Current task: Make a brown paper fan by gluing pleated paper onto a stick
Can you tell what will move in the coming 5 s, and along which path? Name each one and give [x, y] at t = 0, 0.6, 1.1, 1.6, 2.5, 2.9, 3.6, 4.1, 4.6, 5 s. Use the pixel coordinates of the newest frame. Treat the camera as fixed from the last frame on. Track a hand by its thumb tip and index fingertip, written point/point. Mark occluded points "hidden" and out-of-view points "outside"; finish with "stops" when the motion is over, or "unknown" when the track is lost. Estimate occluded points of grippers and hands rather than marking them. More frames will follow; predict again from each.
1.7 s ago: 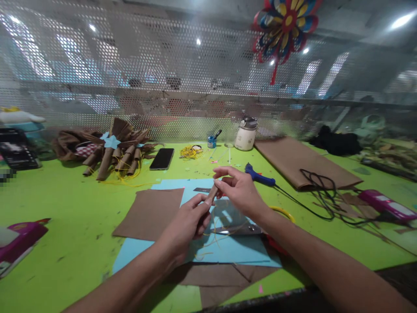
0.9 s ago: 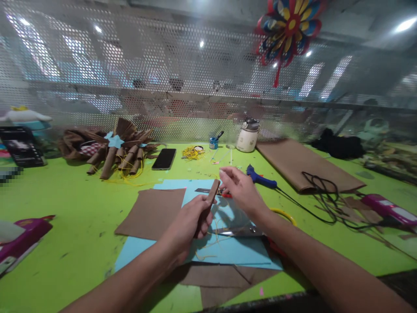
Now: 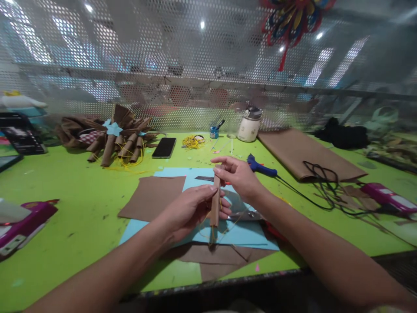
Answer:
pleated brown paper strip: [215, 200] [201, 180] [200, 182] [199, 180] [205, 188] stops
blue hot glue gun: [260, 167] [260, 167] [252, 165] [263, 155] [242, 179] [242, 178] [244, 181] [244, 177] [242, 180] [242, 176]
thin yellow string: [218, 231] [215, 210] [215, 214] [215, 206] [218, 221] stops
left hand: [218, 188]/[225, 196] [203, 174]/[208, 177] [201, 176]/[205, 182] [201, 173]/[204, 181] [208, 181]/[211, 188] [209, 182]/[211, 190] stops
right hand: [213, 170]/[211, 163] [220, 164]/[224, 173] [263, 173]/[257, 169] [264, 164]/[262, 157] [247, 189]/[250, 200] [247, 186]/[250, 198] [250, 191]/[252, 199] [249, 186]/[255, 200] [248, 189]/[254, 201] [247, 184]/[254, 200]

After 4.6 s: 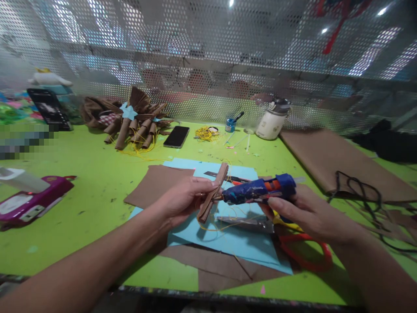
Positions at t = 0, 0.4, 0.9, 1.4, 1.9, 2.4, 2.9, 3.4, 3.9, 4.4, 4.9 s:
blue hot glue gun: [261, 190] [261, 185] [259, 194] [259, 194] [263, 203] [259, 197] [263, 198] [263, 201] [263, 197] [263, 194] [266, 183]
left hand: [222, 185]/[221, 196] [221, 186]/[220, 194] [218, 187]/[221, 190] [217, 184]/[220, 189] [214, 183]/[219, 186] [216, 183]/[221, 189] stops
right hand: [267, 201]/[271, 215] [266, 194]/[271, 213] [268, 206]/[269, 224] [264, 204]/[259, 215] [271, 219]/[255, 220] [264, 213]/[254, 217] [267, 214]/[256, 217] [268, 217]/[252, 218] [269, 211]/[254, 214] [269, 206]/[262, 217] [271, 194]/[272, 210]

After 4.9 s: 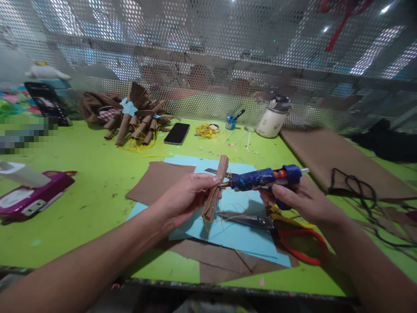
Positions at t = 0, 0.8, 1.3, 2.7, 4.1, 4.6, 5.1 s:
pleated brown paper strip: [216, 187] [213, 180] [215, 177] [218, 178] [222, 182] [220, 182] [216, 181]
blue hot glue gun: [267, 179] [287, 169] [273, 169] [279, 174] stops
thin yellow string: [220, 223] [226, 212] [230, 211] [222, 219] [224, 223] [223, 223] [220, 221]
left hand: [219, 181]/[221, 186] [216, 176]/[218, 179] [219, 174]/[222, 178] [222, 173]/[226, 178] [232, 185]/[230, 190] [232, 183]/[231, 187] [224, 177]/[224, 181]
right hand: [272, 189]/[273, 205] [292, 178]/[274, 185] [279, 171]/[276, 162] [227, 201]/[224, 176] [228, 193]/[224, 176] [228, 194]/[224, 175] [221, 203]/[222, 177]

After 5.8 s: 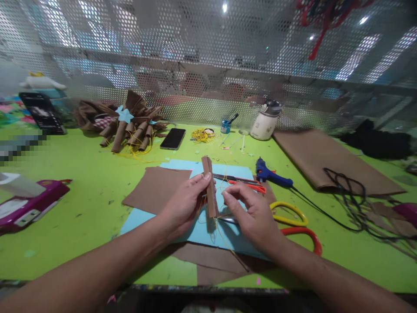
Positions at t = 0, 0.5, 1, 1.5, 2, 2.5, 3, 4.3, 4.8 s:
pleated brown paper strip: [210, 187] [213, 188] [205, 183] [209, 185] [203, 182] [207, 183] stops
thin yellow string: [218, 224] [215, 230] [214, 222] [215, 222] [213, 220] [213, 217] [221, 208] [224, 206] [226, 213]
left hand: [214, 176]/[214, 185] [221, 181]/[215, 193] [212, 173]/[208, 182] [215, 175]/[212, 186] [211, 173]/[208, 182] [208, 173]/[211, 179] [209, 174]/[213, 179] [213, 174]/[213, 181] [215, 175]/[218, 184]
right hand: [226, 195]/[224, 201] [213, 210]/[218, 216] [221, 208]/[222, 221] [214, 209]/[218, 212] [219, 210]/[223, 221] [222, 206]/[224, 221] [236, 184]/[248, 204] [245, 180]/[246, 188] [237, 192]/[240, 190]

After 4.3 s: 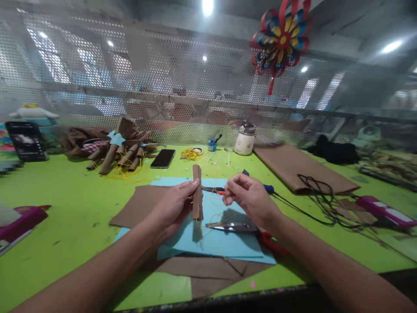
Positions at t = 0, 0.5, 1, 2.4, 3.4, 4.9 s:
pleated brown paper strip: [197, 192] [199, 192] [200, 192] [209, 222] [207, 209] [266, 138]
thin yellow string: [214, 210] [216, 216] [219, 216] [205, 255] [199, 244] [203, 148]
left hand: [202, 182]/[203, 189] [204, 182]/[207, 190] [205, 184]/[206, 191] [223, 211]/[221, 221] [207, 182]/[213, 208] [175, 165]/[173, 164]
right hand: [229, 182]/[231, 190] [223, 193]/[226, 193] [239, 174]/[240, 192] [224, 220]/[211, 199] [224, 208]/[216, 203] [274, 153]/[270, 145]

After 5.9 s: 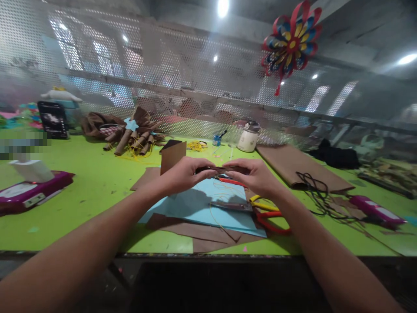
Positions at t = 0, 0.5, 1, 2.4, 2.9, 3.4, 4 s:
pleated brown paper strip: [219, 170] [215, 186] [208, 172] [214, 156] [219, 174] [209, 158] [218, 168]
thin yellow string: [210, 204] [220, 207] [196, 213] [193, 183] [214, 202] [232, 177] [225, 190]
left hand: [215, 173]/[217, 171] [218, 186]/[222, 202] [213, 163]/[217, 172] [198, 153]/[201, 152] [211, 184]/[215, 176] [205, 165]/[202, 166] [212, 173]/[210, 173]
right hand: [227, 175]/[221, 167] [228, 186]/[221, 181] [228, 168]/[229, 148] [219, 168]/[227, 175] [227, 175]/[230, 184] [248, 168]/[250, 176] [268, 138]/[268, 153]

